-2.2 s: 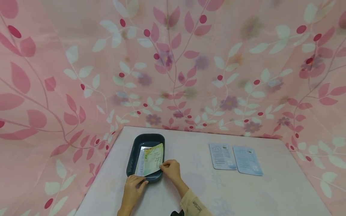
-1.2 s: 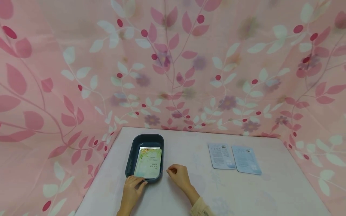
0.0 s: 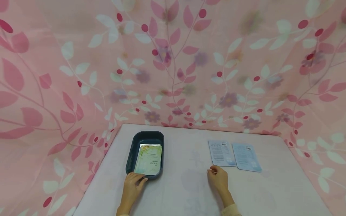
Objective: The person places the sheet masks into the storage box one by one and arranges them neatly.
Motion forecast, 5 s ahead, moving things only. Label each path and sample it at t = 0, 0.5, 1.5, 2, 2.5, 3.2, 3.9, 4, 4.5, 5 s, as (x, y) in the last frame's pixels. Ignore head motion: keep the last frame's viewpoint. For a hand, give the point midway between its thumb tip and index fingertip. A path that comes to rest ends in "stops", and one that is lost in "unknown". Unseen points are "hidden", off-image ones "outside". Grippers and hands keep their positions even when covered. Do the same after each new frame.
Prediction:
pale blue printed sheet mask packet: (222, 154) (222, 154) (222, 154) (222, 153) (220, 153) (216, 152) (213, 152) (210, 151) (198, 147) (184, 143)
right hand: (209, 171) (228, 173) (235, 167) (234, 165) (231, 166) (225, 159) (217, 150) (215, 149) (204, 143) (188, 139)

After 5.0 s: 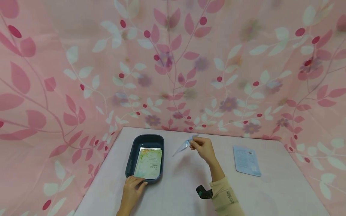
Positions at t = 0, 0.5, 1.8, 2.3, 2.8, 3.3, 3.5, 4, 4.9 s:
pale blue printed sheet mask packet: (184, 146) (169, 145) (150, 158) (150, 161) (153, 159) (152, 160) (152, 160) (150, 162) (147, 164)
right hand: (189, 142) (171, 143) (151, 152) (154, 158) (160, 165) (158, 167) (158, 168) (156, 170) (168, 168)

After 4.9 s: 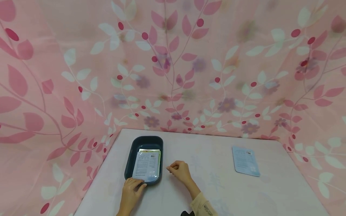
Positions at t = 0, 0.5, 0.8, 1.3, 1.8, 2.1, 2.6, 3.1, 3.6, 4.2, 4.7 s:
right hand: (167, 169) (193, 168) (205, 167) (219, 169) (232, 170) (246, 173) (260, 178) (259, 176) (259, 176) (250, 179) (252, 176)

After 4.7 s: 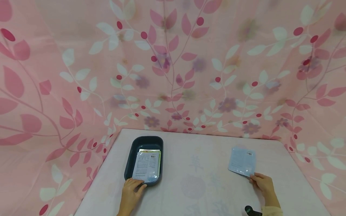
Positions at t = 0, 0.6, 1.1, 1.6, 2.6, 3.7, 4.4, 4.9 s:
light blue sheet mask packet: (242, 162) (237, 156) (224, 152) (222, 153) (200, 147) (171, 149) (156, 156) (157, 160)
right hand: (253, 177) (245, 163) (235, 156) (229, 154) (205, 145) (174, 145) (159, 151) (159, 157)

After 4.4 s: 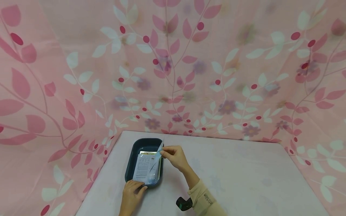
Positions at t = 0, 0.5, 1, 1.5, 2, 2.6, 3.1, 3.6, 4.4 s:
light blue sheet mask packet: (157, 157) (158, 161) (159, 158) (158, 158) (153, 162) (149, 163) (148, 164) (146, 166) (146, 166)
right hand: (160, 152) (159, 159) (164, 163) (162, 165) (160, 170) (157, 171) (155, 172) (155, 174) (168, 172)

